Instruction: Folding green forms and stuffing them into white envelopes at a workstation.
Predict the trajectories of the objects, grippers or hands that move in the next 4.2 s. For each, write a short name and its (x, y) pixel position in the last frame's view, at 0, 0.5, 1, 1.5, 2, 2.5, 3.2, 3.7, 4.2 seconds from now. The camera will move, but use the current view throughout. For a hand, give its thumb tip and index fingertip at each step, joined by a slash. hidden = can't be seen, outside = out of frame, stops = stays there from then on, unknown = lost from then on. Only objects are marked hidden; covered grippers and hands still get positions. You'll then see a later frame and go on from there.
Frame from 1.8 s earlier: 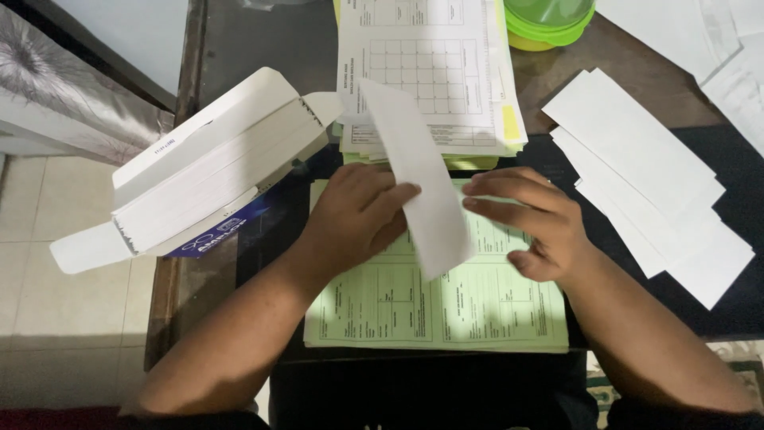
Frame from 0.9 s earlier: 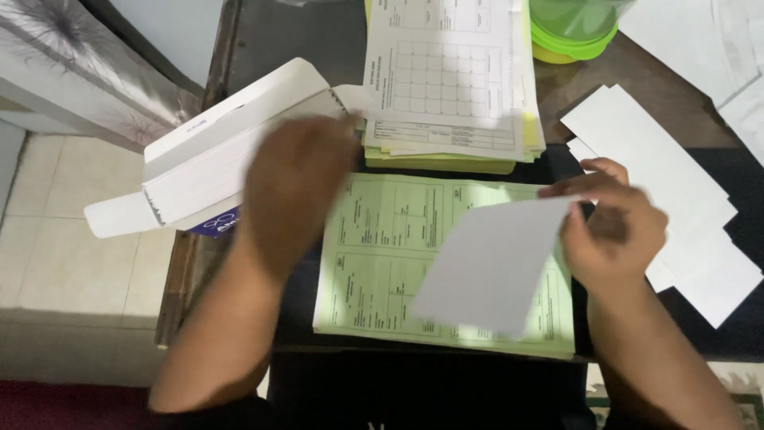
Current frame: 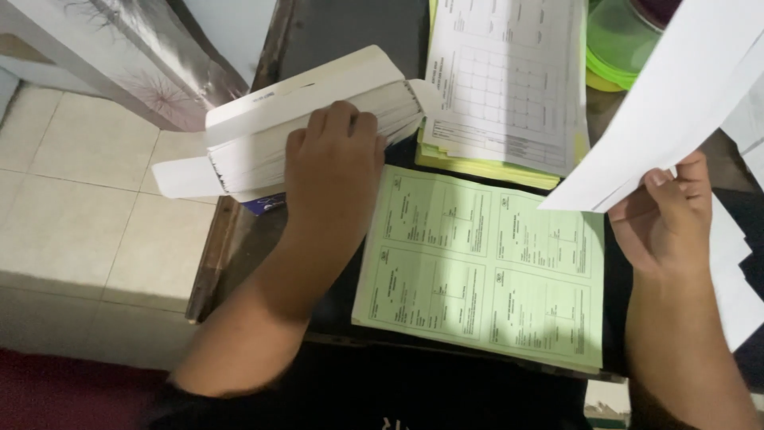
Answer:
white envelope: (663, 96) (583, 68) (451, 61) (399, 59) (334, 115) (340, 122) (329, 133) (325, 130) (325, 139)
left hand: (376, 139)/(368, 129) (370, 135)/(362, 122) (400, 150)/(382, 120) (392, 150)/(388, 152) (393, 157)/(400, 160) (393, 164)/(402, 164) (394, 151)/(402, 157) (407, 164)/(399, 151) (381, 146)/(390, 157)
right hand: (652, 174)/(666, 149) (570, 102)/(581, 65) (498, 58)/(516, 55) (465, 66)/(476, 58) (421, 110)/(412, 90) (418, 105)/(412, 82) (415, 112)/(399, 111) (412, 122)/(392, 114) (403, 121)/(393, 125)

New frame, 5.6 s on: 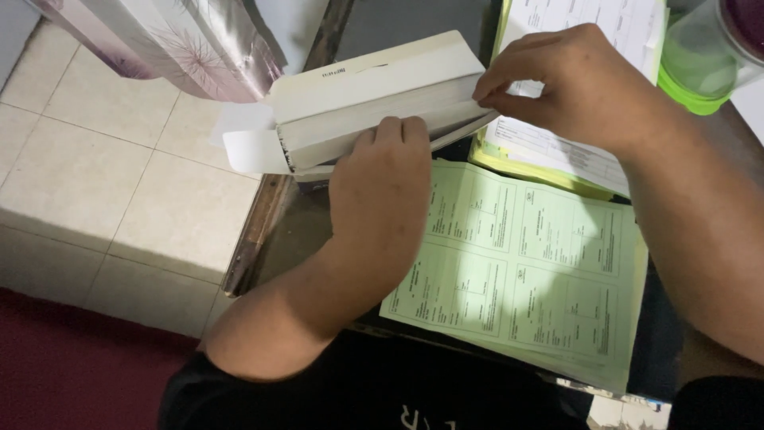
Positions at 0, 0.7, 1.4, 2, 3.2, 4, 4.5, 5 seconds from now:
left hand: (398, 152)/(409, 145) (388, 141)/(410, 138) (404, 128)/(392, 132) (393, 131)/(405, 103) (513, 246)/(523, 196) (486, 258)/(500, 189) (481, 258)/(499, 186) (497, 265)/(505, 182)
right hand: (482, 103)/(479, 97) (491, 120)/(481, 112) (447, 116)/(431, 116) (501, 111)/(509, 102) (628, 284)/(643, 254) (628, 275)/(636, 252) (610, 269)/(627, 247) (624, 274)/(653, 239)

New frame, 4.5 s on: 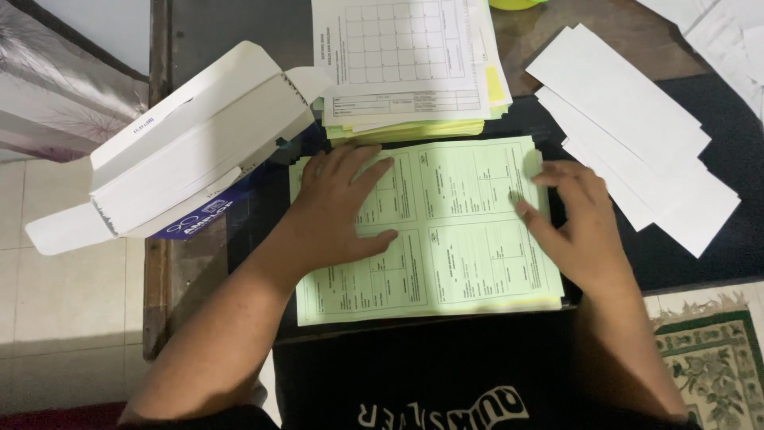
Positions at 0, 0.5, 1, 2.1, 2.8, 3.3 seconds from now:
stack of green forms: (426, 229) (425, 231) (423, 234) (424, 243) (419, 242) (416, 241)
left hand: (394, 238)/(389, 164) (409, 239)/(394, 158) (406, 246)/(392, 154) (402, 251)/(382, 153) stops
right hand: (523, 209)/(534, 182) (532, 210)/(560, 165) (525, 213)/(541, 164) (533, 242)/(523, 198) (507, 226)/(516, 186) (502, 220)/(511, 176)

